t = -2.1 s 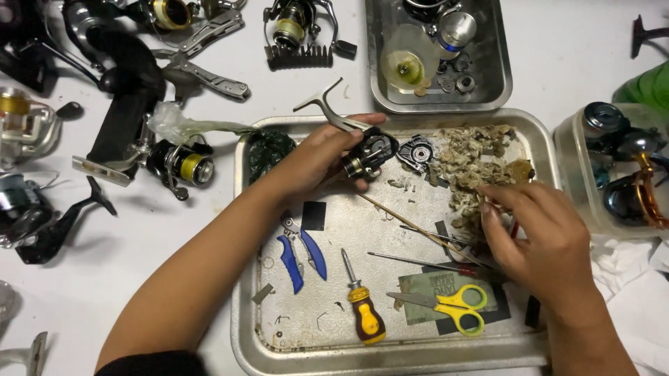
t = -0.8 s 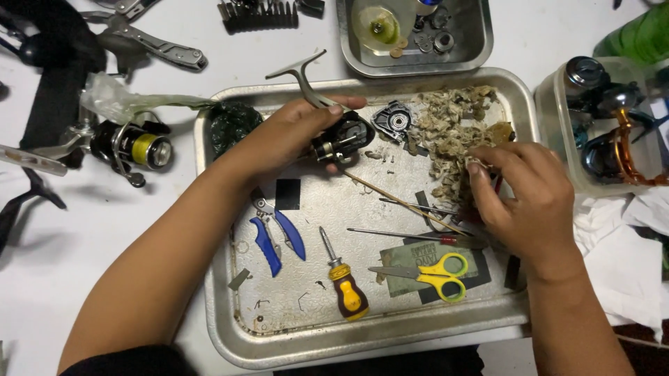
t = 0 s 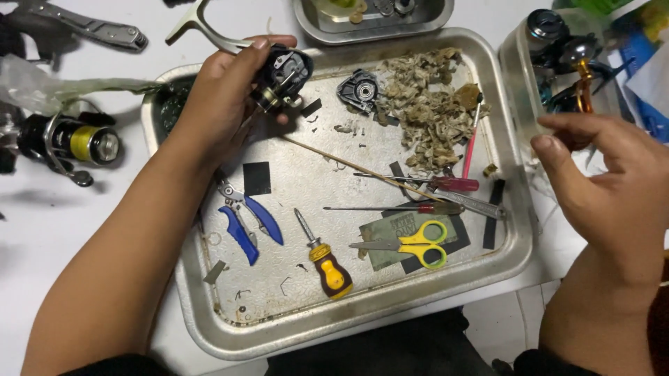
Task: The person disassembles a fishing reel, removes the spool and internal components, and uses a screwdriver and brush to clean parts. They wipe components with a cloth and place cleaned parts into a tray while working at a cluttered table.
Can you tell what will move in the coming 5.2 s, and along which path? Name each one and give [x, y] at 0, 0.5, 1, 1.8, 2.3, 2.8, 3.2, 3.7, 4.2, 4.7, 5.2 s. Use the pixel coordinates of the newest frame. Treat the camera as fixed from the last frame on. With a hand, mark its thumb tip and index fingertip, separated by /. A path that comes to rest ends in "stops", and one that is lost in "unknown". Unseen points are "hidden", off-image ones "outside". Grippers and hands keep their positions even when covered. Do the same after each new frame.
black fishing reel body with silver foot: [277, 75] [263, 74] [277, 96] [291, 106] [314, 109] [352, 136] [339, 122] [344, 125] [346, 126] [351, 131] [343, 136]
round grey drive gear: hidden hidden hidden hidden [435, 93] [422, 97] [400, 110] [413, 110] [417, 99] [402, 112] [362, 136]
left hand: [269, 39]/[299, 46] [248, 37]/[285, 39] [265, 68]/[295, 63] [269, 76]/[298, 70] [302, 78]/[325, 74] [358, 110]/[370, 110] [342, 99]/[358, 99] [348, 101]/[364, 104] [347, 102]/[364, 104] [339, 104]/[361, 107] [346, 116]/[369, 135]
right hand: [537, 135]/[544, 121] [513, 160]/[516, 151] outside [430, 2]/outside [449, 98]/[434, 81] [436, 101]/[421, 72] [409, 130]/[395, 93] [424, 121]/[412, 92] [435, 104]/[416, 75] [404, 134]/[408, 99] [364, 148]/[365, 131]

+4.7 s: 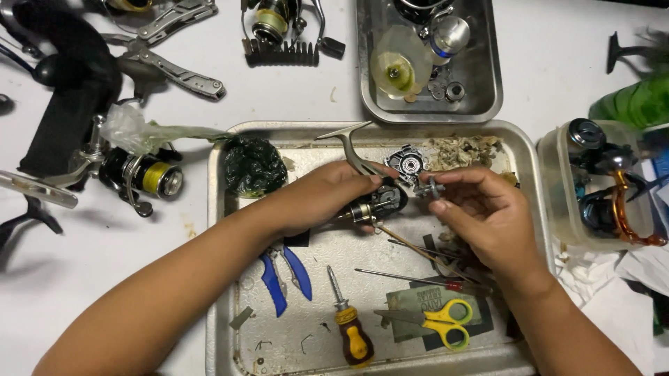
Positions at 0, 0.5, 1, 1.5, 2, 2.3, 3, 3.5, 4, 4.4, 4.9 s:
round grey drive gear: [432, 189] [392, 208] [403, 199] [389, 209] [384, 212] [384, 213] [382, 215] [383, 216] [388, 215] [403, 213] [409, 207]
left hand: [374, 174]/[392, 176] [381, 190]/[398, 206] [377, 192]/[398, 201] [377, 194]/[395, 206] [380, 191]/[398, 204] [380, 198]/[399, 213] [379, 201]/[398, 208] [380, 203]/[398, 216] [376, 214]/[397, 206] [386, 219]/[408, 183] [370, 217]/[398, 179]
right hand: [431, 210]/[438, 178] [393, 219]/[396, 204] [407, 214]/[410, 196] [389, 222]/[393, 207] [386, 222]/[388, 210] [382, 231]/[389, 211] [383, 229]/[386, 213] [384, 231]/[386, 214] [394, 224]/[395, 215] [406, 222]/[410, 217] [412, 216]/[414, 208]

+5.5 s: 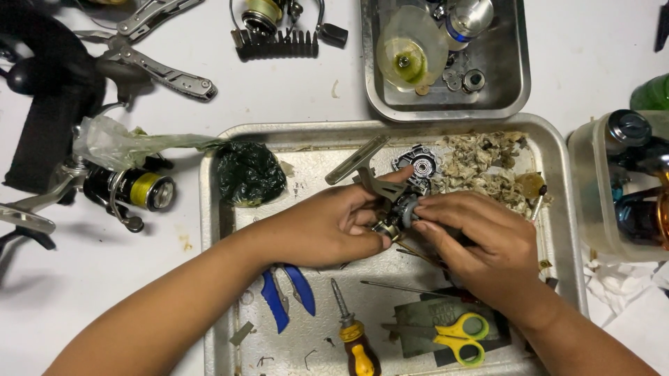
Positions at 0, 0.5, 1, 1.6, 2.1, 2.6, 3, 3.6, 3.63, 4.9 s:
black fishing reel body with silver foot: [398, 205] [399, 205] [398, 206] [398, 209] [399, 212] [399, 205] [397, 212] [387, 206] [387, 207] [383, 214]
round grey drive gear: [409, 211] [408, 212] [407, 211] [406, 214] [408, 215] [404, 216] [396, 213] [379, 203] [380, 203] [389, 212]
left hand: [389, 245]/[412, 166] [391, 247]/[414, 171] [400, 250]/[415, 173] [400, 253]/[418, 191] [400, 252]/[423, 178] [406, 237]/[429, 189] [395, 203]/[367, 233] [374, 191]/[389, 174] [375, 192]/[390, 175] [384, 201]/[402, 189]
right hand: [412, 225]/[419, 217] [409, 230]/[415, 218] [412, 224]/[414, 216] [412, 229]/[415, 222] [409, 227]/[415, 219] [407, 238]/[416, 221] [410, 237]/[422, 200] [406, 235]/[416, 205] [406, 234]/[416, 205] [396, 227]/[395, 201]

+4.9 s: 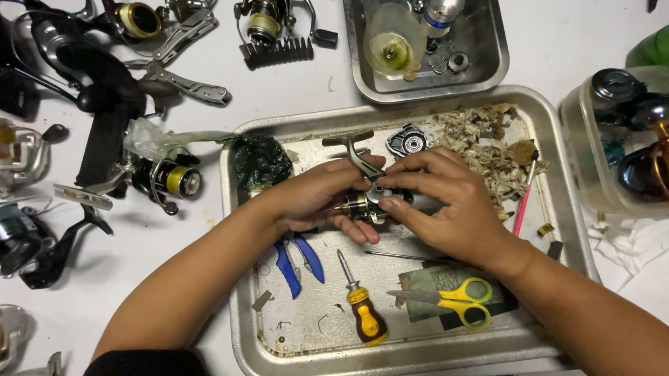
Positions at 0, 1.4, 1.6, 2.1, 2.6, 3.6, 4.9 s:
black fishing reel body with silver foot: [373, 194] [387, 185] [386, 185] [383, 195] [382, 175] [351, 146] [350, 145]
round grey drive gear: [378, 192] [386, 190] [389, 196] [391, 204] [377, 180] [353, 145] [351, 147]
left hand: [373, 182]/[395, 173] [381, 187]/[399, 132] [384, 200]/[411, 152] [382, 209]/[409, 157] [373, 183]/[375, 184] [334, 122]/[357, 135] [331, 124]/[366, 136]
right hand: [383, 203]/[380, 180] [395, 199]/[394, 161] [400, 202]/[397, 170] [402, 205]/[402, 179] [419, 185]/[415, 150] [487, 177]/[487, 176] [472, 183]/[472, 180]

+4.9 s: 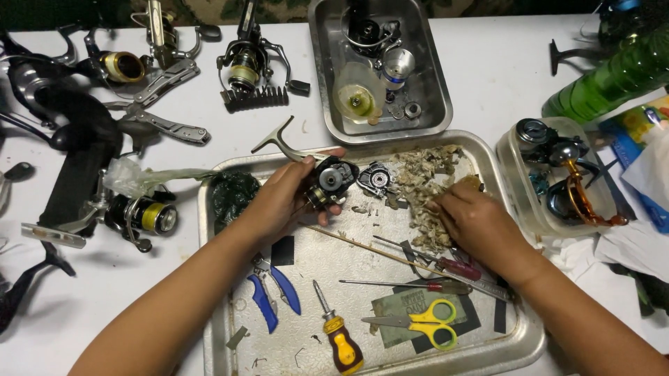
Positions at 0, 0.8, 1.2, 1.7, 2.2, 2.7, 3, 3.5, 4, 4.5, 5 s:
black fishing reel body with silver foot: [329, 178] [333, 176] [331, 164] [307, 142] [304, 143] [304, 142] [303, 143] [303, 145] [304, 146] [294, 151] [289, 153]
round grey drive gear: [330, 179] [335, 175] [332, 164] [307, 141] [304, 142] [303, 142] [302, 143] [302, 144] [304, 145] [293, 151] [288, 152]
left hand: [313, 159]/[343, 170] [317, 155]/[344, 154] [313, 144]/[340, 149] [282, 127]/[318, 133] [279, 128]/[317, 134] [276, 130]/[309, 117] [276, 130]/[308, 116] [278, 131]/[310, 117] [278, 131]/[310, 119] [268, 137]/[302, 126] [262, 138]/[297, 127]
right hand: [435, 209]/[435, 207] [454, 219]/[434, 198] [465, 208]/[459, 194] [445, 220]/[440, 209] [440, 212]/[436, 205] [460, 200]/[459, 192] [463, 200]/[461, 190] [464, 202]/[462, 193] [442, 205]/[438, 195] unknown

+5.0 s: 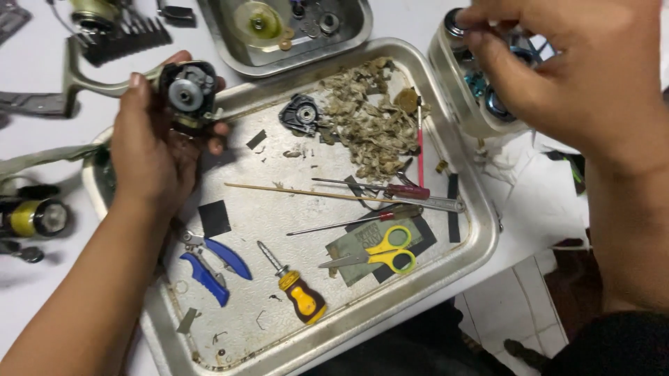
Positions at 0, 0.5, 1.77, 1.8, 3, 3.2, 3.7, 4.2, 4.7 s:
black fishing reel body with silver foot: [187, 95] [191, 101] [203, 102] [204, 101] [247, 139] [265, 176] [251, 161] [244, 141] [251, 154]
round grey drive gear: [185, 95] [191, 101] [205, 100] [206, 99] hidden hidden hidden [245, 145] hidden
left hand: [136, 78]/[190, 58] [140, 82]/[190, 62] [159, 80]/[212, 76] [160, 78]/[217, 82] [270, 180]/[248, 66] [290, 176]/[272, 124] [293, 183]/[214, 63] [264, 175]/[215, 53] [284, 178]/[229, 58]
right hand: [472, 23]/[474, 16] [327, 124]/[320, 113] [364, 134]/[360, 113] [371, 139]/[366, 117] [383, 132]/[372, 115] [379, 137]/[370, 120] [382, 134]/[359, 110] [387, 132]/[373, 112] [382, 133]/[362, 114]

